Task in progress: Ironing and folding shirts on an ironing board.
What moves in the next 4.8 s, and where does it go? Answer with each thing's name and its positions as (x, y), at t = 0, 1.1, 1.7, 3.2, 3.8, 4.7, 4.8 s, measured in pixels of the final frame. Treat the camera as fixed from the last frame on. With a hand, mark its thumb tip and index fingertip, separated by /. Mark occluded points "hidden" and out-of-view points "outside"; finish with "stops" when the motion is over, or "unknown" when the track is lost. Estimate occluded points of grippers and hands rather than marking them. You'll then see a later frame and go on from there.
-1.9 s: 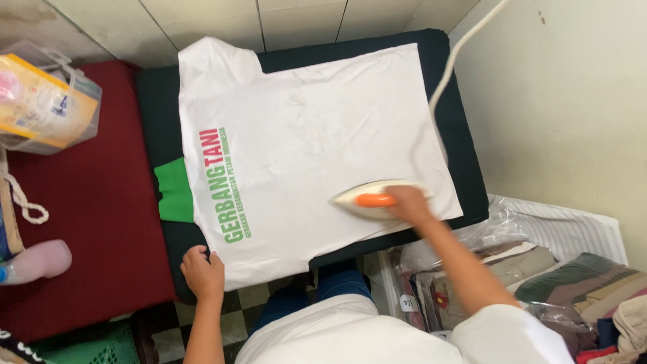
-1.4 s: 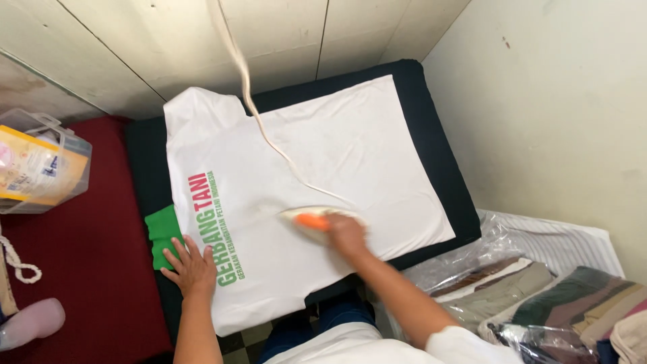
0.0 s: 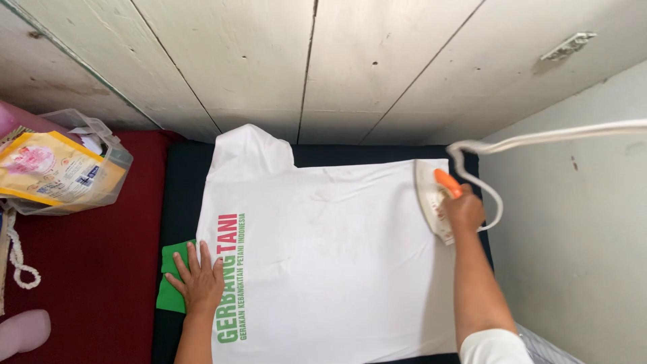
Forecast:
white and orange iron: (441, 200) (286, 181) (247, 189) (316, 201) (224, 223) (443, 238) (422, 237)
white shirt with green collar and cuffs: (318, 258) (314, 249) (294, 247) (318, 254) stops
left hand: (220, 261)/(202, 244) (205, 221)/(197, 218) (202, 222)/(203, 207) (203, 218)/(188, 207) (177, 245)/(168, 237) (195, 262)/(175, 246) (183, 269)/(154, 260)
right hand: (445, 200)/(455, 191) (296, 177)/(295, 173) (259, 184)/(255, 181) (332, 199)/(324, 195) (241, 216)/(237, 217) (453, 238)/(460, 236) (435, 239)/(438, 235)

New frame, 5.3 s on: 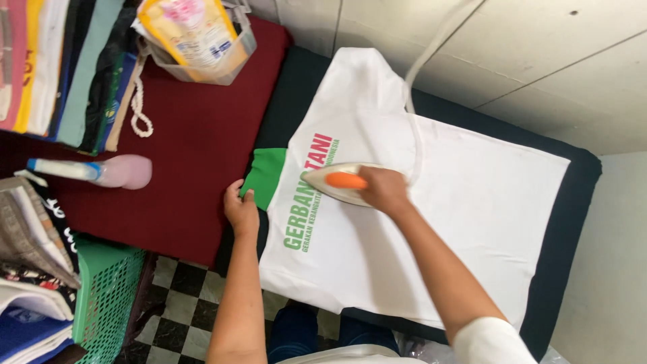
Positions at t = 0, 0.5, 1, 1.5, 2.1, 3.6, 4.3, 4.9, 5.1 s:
white and orange iron: (349, 182) (372, 189) (527, 273) (404, 251) (414, 259) (569, 276) stops
white shirt with green collar and cuffs: (394, 212) (388, 215) (382, 215) (384, 213) (369, 212) (374, 207) (390, 201) (391, 192) (388, 188)
left hand: (251, 190)/(240, 180) (260, 194)/(247, 177) (254, 206)/(240, 202) (268, 226)/(269, 227) (264, 220)/(263, 219) (279, 297)/(275, 291) (241, 303)/(245, 300) (268, 176)/(270, 176) (275, 162)/(275, 161)
right hand: (364, 187)/(363, 180) (392, 192)/(387, 181) (541, 279)/(548, 277) (415, 261)/(412, 250) (423, 270)/(427, 258) (509, 332)/(527, 333) (540, 326)/(549, 322) (561, 266)/(558, 265) (550, 246)/(550, 245)

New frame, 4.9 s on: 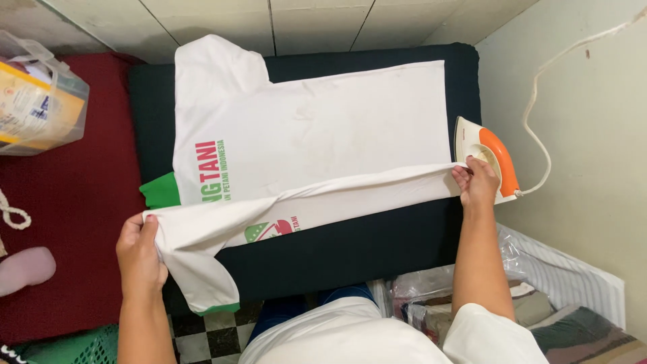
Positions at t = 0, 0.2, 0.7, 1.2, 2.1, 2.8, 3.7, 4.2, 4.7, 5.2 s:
white shirt with green collar and cuffs: (308, 162) (305, 155) (322, 149) (268, 183) (258, 184) (299, 157) (313, 151) (313, 152) (323, 145) (323, 145)
left hand: (151, 216)/(155, 214) (158, 196)/(160, 195) (217, 279)/(197, 277) (219, 268)/(227, 252) (202, 239)/(197, 243) (196, 194)/(229, 182) (209, 220)/(216, 209) (208, 230)/(213, 230) (273, 200)/(256, 180) (220, 116)/(195, 98)
right hand: (471, 158)/(469, 158) (456, 145)/(456, 144) (348, 204)/(347, 200) (256, 238)/(238, 217) outside (449, 156)/(433, 147) (433, 174)/(433, 159) (430, 181)/(423, 163) (403, 163)/(424, 144) (414, 103)/(418, 84)

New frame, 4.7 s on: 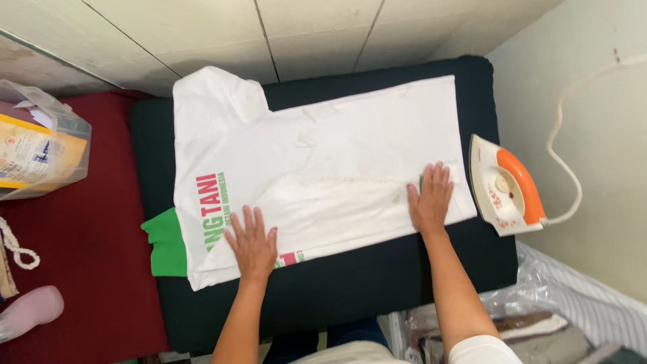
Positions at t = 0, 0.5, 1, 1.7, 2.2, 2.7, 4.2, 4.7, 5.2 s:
white shirt with green collar and cuffs: (318, 177) (318, 177) (331, 175) (329, 188) (332, 195) (304, 203) (316, 207) (321, 202) (262, 261)
left hand: (275, 231)/(257, 210) (219, 148)/(194, 132) (210, 89)/(208, 93) (171, 207)/(171, 196) (208, 179)/(197, 178) (242, 189)/(241, 175) unknown
right hand: (408, 186)/(429, 166) (417, 125)/(420, 106) (427, 105)/(425, 95) (467, 155)/(468, 154) (449, 195)/(449, 185) (344, 220)/(342, 201) (448, 180)/(443, 176) (453, 183)/(450, 173) outside

